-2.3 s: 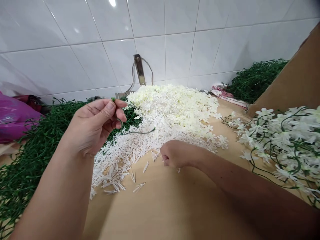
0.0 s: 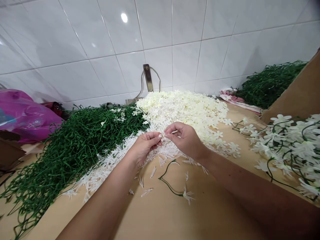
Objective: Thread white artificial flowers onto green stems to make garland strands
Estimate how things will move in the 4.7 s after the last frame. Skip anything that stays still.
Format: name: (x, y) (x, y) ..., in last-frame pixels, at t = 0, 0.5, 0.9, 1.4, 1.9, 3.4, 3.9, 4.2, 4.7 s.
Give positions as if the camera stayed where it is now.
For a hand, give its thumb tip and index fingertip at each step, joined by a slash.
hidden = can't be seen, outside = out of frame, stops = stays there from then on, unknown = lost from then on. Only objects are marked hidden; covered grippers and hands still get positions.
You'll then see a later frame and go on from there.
green stem with white flower: (164, 181) (164, 181) (164, 181) (167, 185) (150, 160) (150, 160) (148, 162) (143, 160) (139, 162)
white plastic stamen: (171, 133) (170, 134) (169, 135) (172, 131) (169, 133) (169, 132) (167, 134) stops
white flower petal piece: (162, 137) (162, 137) (163, 138) (169, 134) (166, 137) (164, 135) (161, 138) (161, 135) (163, 136)
left hand: (165, 138)/(163, 138) (164, 139)/(162, 138) (166, 137)/(162, 136) (169, 165)/(170, 166) (161, 141)/(159, 141) (166, 133)/(160, 137) (165, 136)/(158, 139) (163, 132)/(158, 138) (165, 133)/(159, 140)
right hand: (167, 135)/(168, 136) (166, 136)/(168, 137) (164, 139)/(167, 138) (168, 133)/(171, 131) (166, 136)/(168, 135) (164, 134)/(168, 134) (160, 138)/(165, 138) (163, 134)/(165, 133) (164, 135)/(167, 135)

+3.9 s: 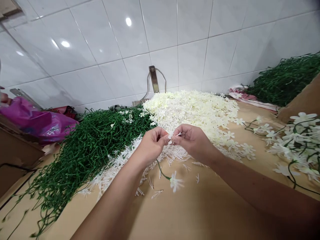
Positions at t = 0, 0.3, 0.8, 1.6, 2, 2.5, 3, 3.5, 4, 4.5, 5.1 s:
green stem with white flower: (158, 164) (154, 162) (150, 164) (147, 165) (149, 166) (149, 168) (154, 165) (152, 171) (157, 145) (164, 137) (310, 156)
white flower petal piece: (170, 140) (170, 136) (172, 137) (173, 139) (174, 141) (173, 142) (172, 141) (172, 145) (183, 131) (194, 132) (294, 110)
left hand: (174, 138)/(167, 141) (172, 133)/(167, 139) (174, 134)/(168, 141) (173, 135)/(168, 142) (176, 135)/(169, 143) (175, 138)/(170, 144) (176, 136)/(169, 148) (174, 140)/(169, 151) (167, 135)/(167, 146) (156, 129)/(155, 140) (148, 133)/(149, 140)
right hand: (169, 139)/(174, 139) (173, 136)/(174, 134) (174, 137)/(176, 137) (175, 136)/(175, 138) (175, 140)/(175, 138) (173, 143)/(176, 142) (174, 143)/(176, 140) (173, 146)/(176, 144) (180, 133)/(186, 132) (192, 131)/(199, 130) (289, 116)/(297, 115)

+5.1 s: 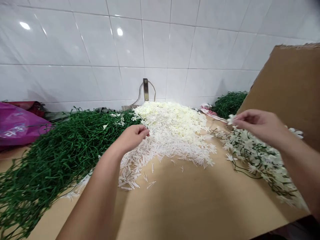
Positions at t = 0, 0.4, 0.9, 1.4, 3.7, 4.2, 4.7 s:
left hand: (150, 131)/(148, 138) (136, 125)/(135, 132) (95, 114)/(98, 122) (80, 113)/(86, 123) unknown

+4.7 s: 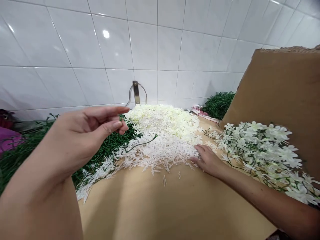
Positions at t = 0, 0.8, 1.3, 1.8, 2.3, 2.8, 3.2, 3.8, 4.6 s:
green stem: (131, 148) (152, 165) (150, 198) (146, 202) (148, 199) stops
white plastic stamen: hidden hidden hidden (171, 132) (168, 137) (161, 138) (160, 138) (168, 133) (163, 141)
left hand: (126, 122)/(128, 110) (164, 156)/(168, 152) (162, 178)/(164, 182) (161, 181)/(163, 185) (166, 141)/(163, 140) (166, 139)/(161, 140) (164, 138)/(160, 140) (139, 134)/(140, 133) (152, 147)/(151, 145)
right hand: (190, 157)/(193, 146) (177, 134)/(177, 134) (166, 148)/(165, 147) (170, 130)/(172, 133) (165, 134)/(169, 134) (162, 138)/(162, 132) (159, 142)/(157, 139) (162, 135)/(164, 138) (158, 143)/(157, 144)

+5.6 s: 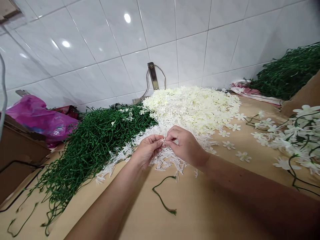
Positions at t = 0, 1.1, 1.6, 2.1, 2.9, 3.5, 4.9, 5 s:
green stem: (154, 190) (160, 198) (148, 160) (147, 157) (149, 156) (150, 162) (150, 161) (149, 163)
white plastic stamen: (166, 142) (168, 133) (167, 138) stops
white flower petal piece: (163, 143) (166, 136) (164, 141) (163, 141) stops
left hand: (165, 140)/(163, 139) (168, 183)/(170, 188) (158, 144)/(157, 142) (160, 141)/(159, 141) (161, 138)/(159, 141) (162, 142)/(160, 144) (163, 137)/(159, 145) (162, 139)/(159, 147)
right hand: (169, 141)/(168, 143) (166, 138)/(167, 132) (166, 140)/(168, 138) (164, 139)/(168, 138) (161, 139)/(168, 138) (161, 143)/(167, 143) stops

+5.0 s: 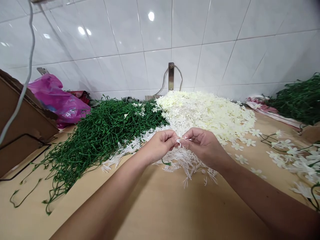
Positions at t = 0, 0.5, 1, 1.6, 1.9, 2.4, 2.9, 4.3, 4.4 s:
green stem: (163, 161) (163, 161) (173, 131) (171, 174) (169, 186) stops
white flower petal piece: (178, 141) (178, 142) (195, 130) (191, 198) (187, 215) (189, 210) stops
white plastic stamen: hidden hidden hidden hidden (203, 130) (212, 122) (209, 125) (188, 133) (188, 134)
left hand: (180, 140)/(176, 147) (180, 140)/(177, 148) (170, 124)/(171, 123) (188, 162)/(187, 164) (187, 179)/(184, 184) (181, 119)/(180, 119) (176, 111)/(175, 113) (186, 138)/(184, 136) (188, 139)/(186, 139)
right hand: (180, 141)/(185, 143) (178, 143)/(184, 143) (196, 125)/(198, 130) (196, 162)/(189, 160) (202, 135)/(199, 137) (209, 122)/(214, 123) (208, 122)/(206, 123) (188, 136)/(185, 134) (187, 136)/(185, 135)

